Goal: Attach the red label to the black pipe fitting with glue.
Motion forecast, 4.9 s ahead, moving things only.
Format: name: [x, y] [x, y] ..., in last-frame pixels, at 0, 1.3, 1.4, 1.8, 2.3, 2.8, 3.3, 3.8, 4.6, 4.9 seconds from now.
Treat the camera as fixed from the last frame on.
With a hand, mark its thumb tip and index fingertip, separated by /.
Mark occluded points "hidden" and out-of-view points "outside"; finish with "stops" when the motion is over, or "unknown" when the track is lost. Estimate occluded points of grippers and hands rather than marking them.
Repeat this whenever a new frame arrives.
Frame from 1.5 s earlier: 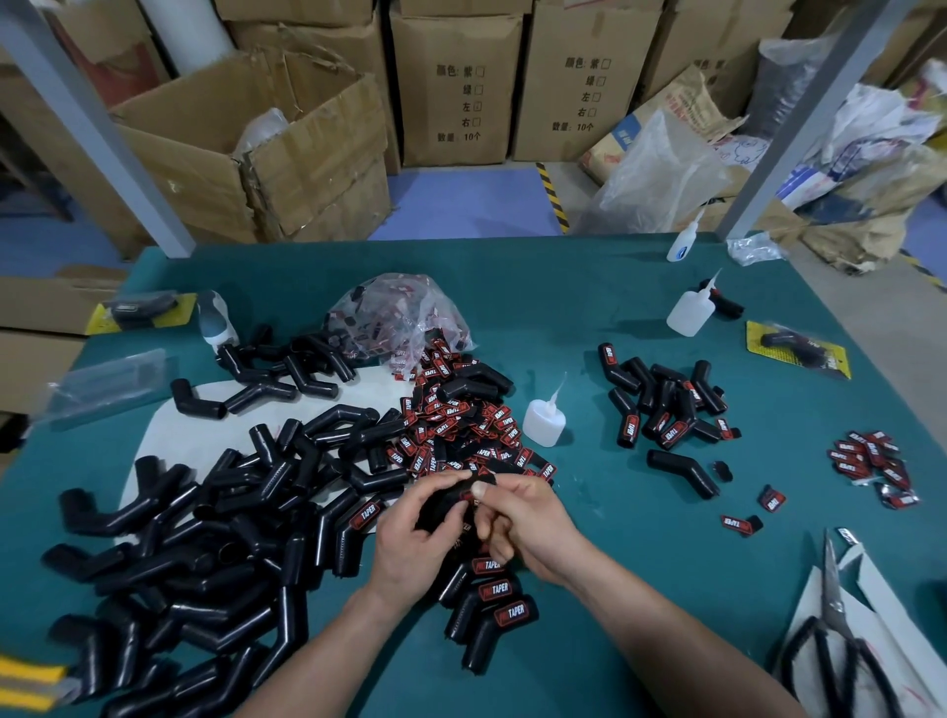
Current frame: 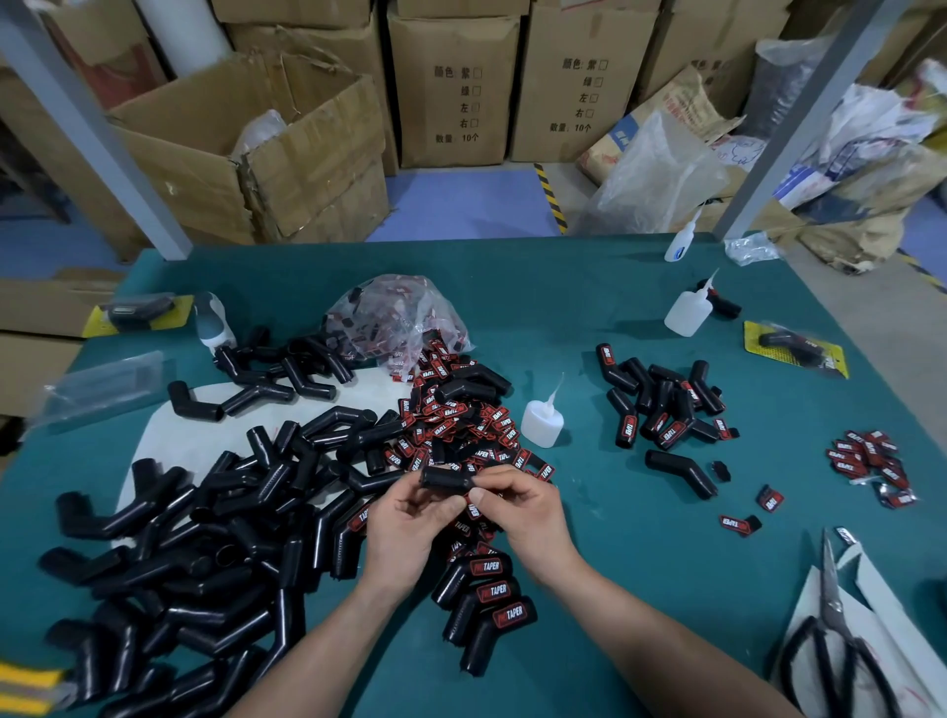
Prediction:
black pipe fitting with red label: [447, 481] [458, 500] [461, 502] [462, 502] [460, 498] [456, 497] [458, 498] stops
right hand: [470, 494]/[472, 482] [465, 501]/[475, 518] [466, 503]/[470, 516] [467, 504]/[465, 516] [467, 488]/[475, 527] [458, 505]/[464, 516] [455, 505]/[469, 521] [460, 504]/[473, 525] [478, 491]/[472, 499] [477, 490]/[466, 496]

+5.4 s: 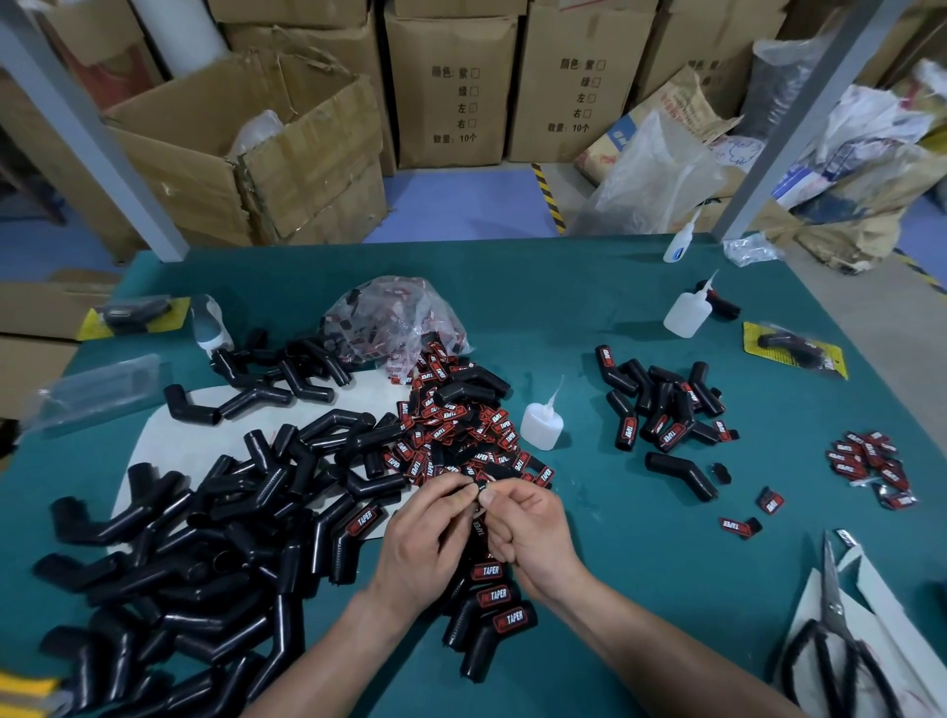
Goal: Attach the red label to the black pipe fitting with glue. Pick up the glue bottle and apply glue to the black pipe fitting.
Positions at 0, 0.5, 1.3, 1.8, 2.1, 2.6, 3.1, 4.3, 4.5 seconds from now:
black pipe fitting with red label: [471, 499] [454, 497] [448, 493] [449, 493] [454, 498] [455, 501] [475, 528] stops
plain black pipe fitting: [368, 487] [368, 487] [368, 487] [368, 487] [368, 487] [368, 487] hidden [454, 498] [410, 473]
left hand: [465, 501]/[470, 483] [459, 497]/[458, 481] [457, 505]/[448, 475] [457, 502]/[451, 477] [460, 501]/[460, 485] [457, 505]/[458, 494] [402, 483]/[399, 465] [444, 490]/[435, 454] [412, 477]/[413, 443]
right hand: [482, 494]/[479, 506] [473, 494]/[467, 502] [485, 480]/[476, 469] [481, 492]/[474, 471] [486, 493]/[484, 474] [484, 495]/[483, 481] [482, 510]/[490, 513] [450, 518]/[464, 493] [508, 465]/[523, 456]

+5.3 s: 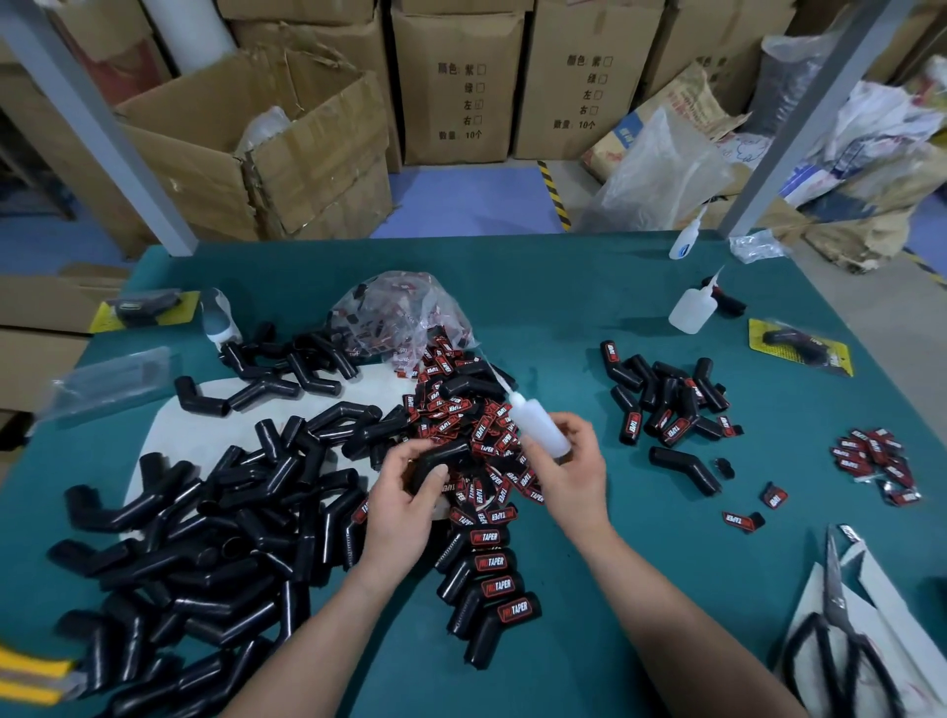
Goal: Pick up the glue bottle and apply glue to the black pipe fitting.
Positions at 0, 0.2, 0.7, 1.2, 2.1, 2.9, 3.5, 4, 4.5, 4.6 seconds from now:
plain black pipe fitting: [435, 457] [441, 454] [438, 462] [450, 471] stops
white glue bottle with needle tip: [540, 428] [565, 416] [585, 421] [573, 438] stops
left hand: [442, 470]/[433, 440] [445, 463]/[442, 437] [442, 475]/[443, 444] [455, 482]/[450, 452] [456, 484]/[450, 458] stops
right hand: [524, 441]/[543, 418] [553, 424]/[560, 414] [583, 414]/[577, 421] [576, 426]/[575, 434] [572, 431]/[577, 443] [569, 430]/[575, 443] [567, 433]/[571, 448] [568, 435]/[573, 452] stops

